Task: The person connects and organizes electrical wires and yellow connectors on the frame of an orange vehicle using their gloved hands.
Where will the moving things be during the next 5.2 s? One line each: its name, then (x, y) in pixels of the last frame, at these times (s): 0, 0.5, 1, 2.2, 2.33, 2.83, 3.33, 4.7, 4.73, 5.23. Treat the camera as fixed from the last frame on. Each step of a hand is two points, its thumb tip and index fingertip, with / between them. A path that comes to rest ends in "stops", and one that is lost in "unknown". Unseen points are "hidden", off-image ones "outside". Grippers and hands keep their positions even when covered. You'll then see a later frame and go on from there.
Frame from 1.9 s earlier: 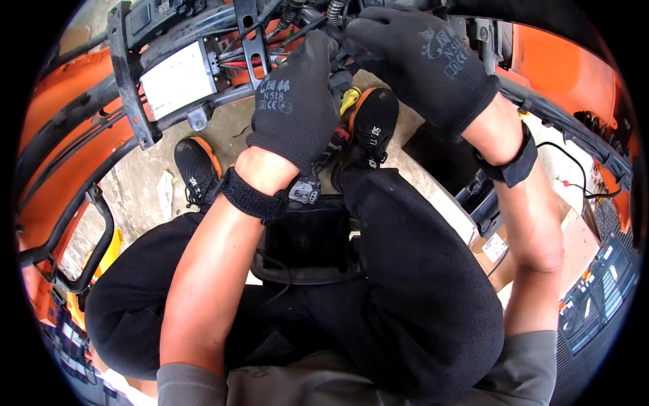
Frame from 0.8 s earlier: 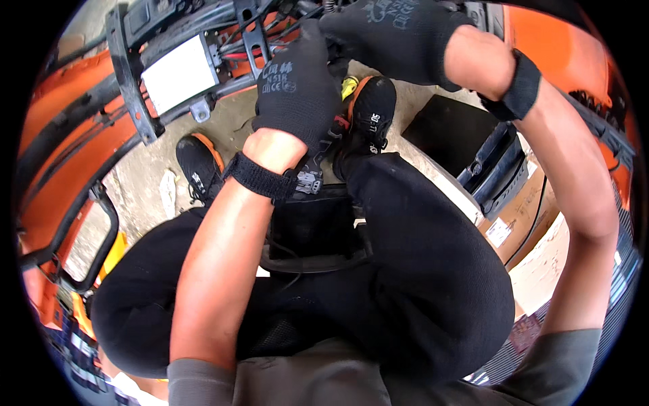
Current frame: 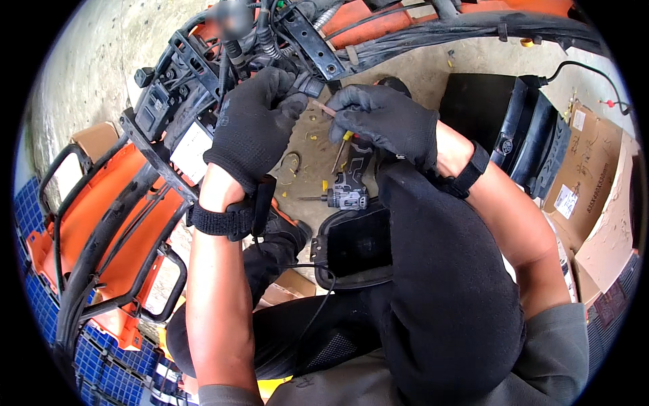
small rusty metal bit: (324, 108) (307, 106) (304, 103) (314, 117) hidden hidden hidden (326, 113) (322, 113) (329, 104)
right hand: (338, 121)/(331, 120) (309, 121)/(300, 131) (302, 115)/(292, 128) (297, 89)/(302, 124) (298, 88)/(297, 113) (298, 75)/(291, 105) (300, 87)/(289, 95) (327, 129)/(316, 129) (325, 130)/(314, 132) (340, 114)/(332, 99)

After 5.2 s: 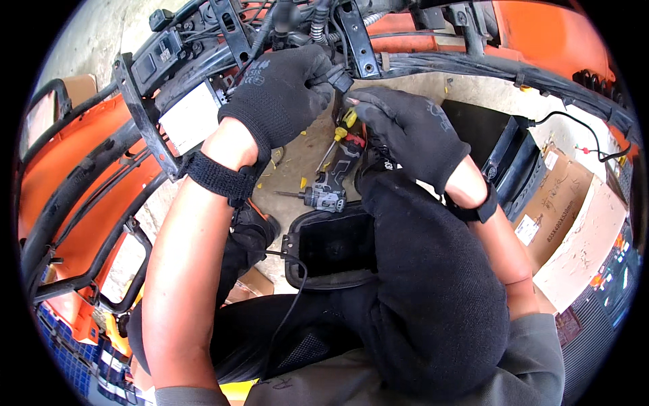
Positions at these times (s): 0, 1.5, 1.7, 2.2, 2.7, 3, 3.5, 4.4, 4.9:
black socket cable with yellow connector: (341, 80) (349, 74) (349, 75) hidden hidden hidden hidden (336, 75) (329, 73)
left hand: (323, 86)/(321, 74) (330, 84)/(327, 61) (331, 85)/(328, 64) (325, 83)/(329, 66) (322, 80)/(332, 75) (319, 76)/(326, 73) stops
right hand: (363, 112)/(354, 97) (363, 77)/(360, 63) (363, 76)/(357, 63) (364, 66)/(345, 60) (368, 64)/(346, 61) (368, 69)/(358, 66) (362, 69)/(357, 66) (347, 75)/(329, 101) (340, 65)/(325, 103)

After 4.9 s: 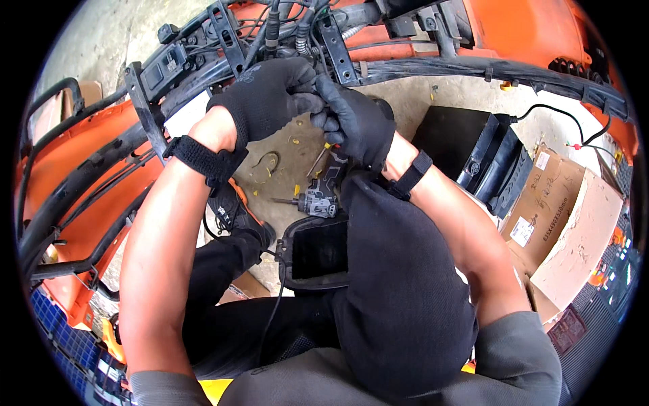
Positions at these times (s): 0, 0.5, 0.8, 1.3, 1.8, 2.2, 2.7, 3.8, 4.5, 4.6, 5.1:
black socket cable with yellow connector: (314, 83) (312, 80) (306, 82) (304, 83) (277, 68) (287, 82) (287, 86) (319, 80) stops
left hand: (305, 101)/(311, 84) (298, 92)/(308, 73) (282, 91)/(298, 67) (277, 100)/(283, 78) (273, 99)/(270, 83) (278, 96)/(276, 77) (278, 94)/(273, 78) (314, 95)/(304, 58) (315, 85)/(303, 64) (313, 86)/(303, 64) (308, 81)/(304, 56)
right hand: (323, 75)/(312, 110) (320, 83)/(303, 108) (323, 92)/(304, 106) (347, 112)/(328, 109) (284, 97)/(287, 85) (307, 80)/(300, 65) (290, 83)/(290, 72) (388, 71)/(382, 60) (378, 80)/(374, 58) (377, 83)/(373, 59) (370, 73)/(365, 56)

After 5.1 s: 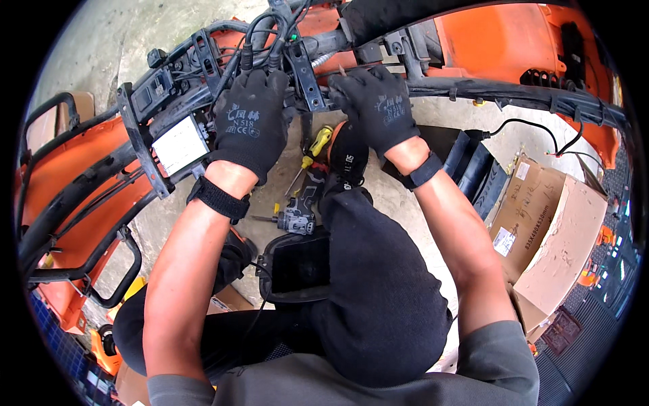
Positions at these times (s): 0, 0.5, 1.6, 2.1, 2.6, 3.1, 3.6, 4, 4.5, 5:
black socket cable with yellow connector: (291, 105) (289, 104) (294, 104) (289, 97) (301, 97) (295, 99) (292, 101) (292, 102) (296, 105) (334, 79)
left hand: (282, 107)/(278, 83) (283, 113)/(277, 86) (288, 104)/(276, 88) (279, 101)/(268, 95) (284, 99)/(273, 91) (287, 108)/(278, 95) (285, 114)/(277, 88) (273, 108)/(269, 100) (293, 116)/(275, 93) (278, 104)/(275, 89)
right hand: (341, 97)/(336, 80) (326, 78)/(344, 76) (348, 88)/(353, 80) (348, 88)/(357, 80) (357, 78)/(367, 75) (366, 73)/(375, 78) (362, 80)/(370, 82) (360, 77)/(368, 78) (363, 69)/(368, 72) (357, 77)/(361, 81)

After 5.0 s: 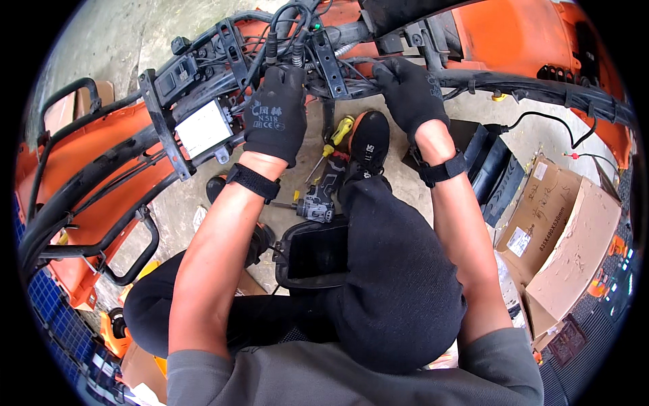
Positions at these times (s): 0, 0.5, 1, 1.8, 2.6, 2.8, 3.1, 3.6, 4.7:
black socket cable with yellow connector: (355, 69) (361, 67) (356, 60) (357, 64) (366, 71) (367, 69) (372, 60) (321, 134) (392, 215)
left hand: (300, 92)/(297, 77) (306, 88)/(309, 78) (300, 93)/(308, 72) (303, 88)/(307, 68) (314, 88)/(311, 69) (318, 89)/(316, 72) (318, 93)/(318, 73) (287, 74)/(310, 62) (384, 245)/(410, 219)
right hand: (377, 67)/(381, 72) (379, 65)/(386, 71) (375, 60)/(385, 66) (373, 62)/(380, 61) (383, 69)/(392, 75) (386, 69)/(393, 75) (417, 80)/(416, 89) (384, 119)/(391, 105) (552, 281)/(555, 225)

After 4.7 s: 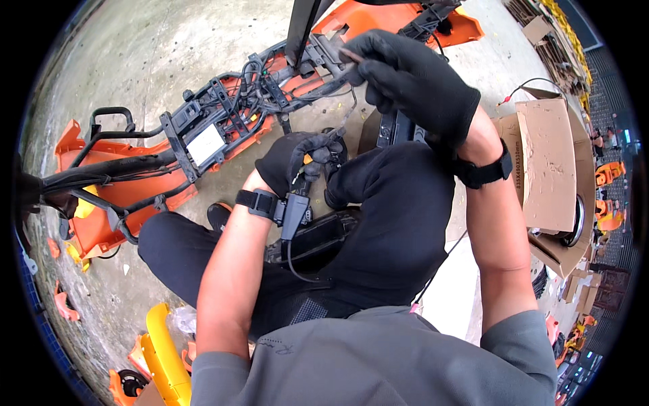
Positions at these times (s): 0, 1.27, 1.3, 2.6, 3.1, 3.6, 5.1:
small rusty metal bit: (351, 55) (312, 97) (312, 97) hidden hidden hidden hidden
black socket cable with yellow connector: (324, 142) (303, 92) (304, 91) hidden hidden hidden hidden
left hand: (328, 164)/(339, 145) (295, 119)/(297, 98) (296, 120)/(297, 98) (307, 121)/(315, 115) (311, 135)/(320, 114) (316, 123)/(315, 93) (330, 98)/(335, 75)
right hand: (363, 65)/(344, 53) (320, 106)/(320, 95) (319, 106)/(320, 96) (333, 121)/(322, 98) (332, 118)/(325, 103) (316, 103)/(317, 87) (327, 73)/(351, 82)

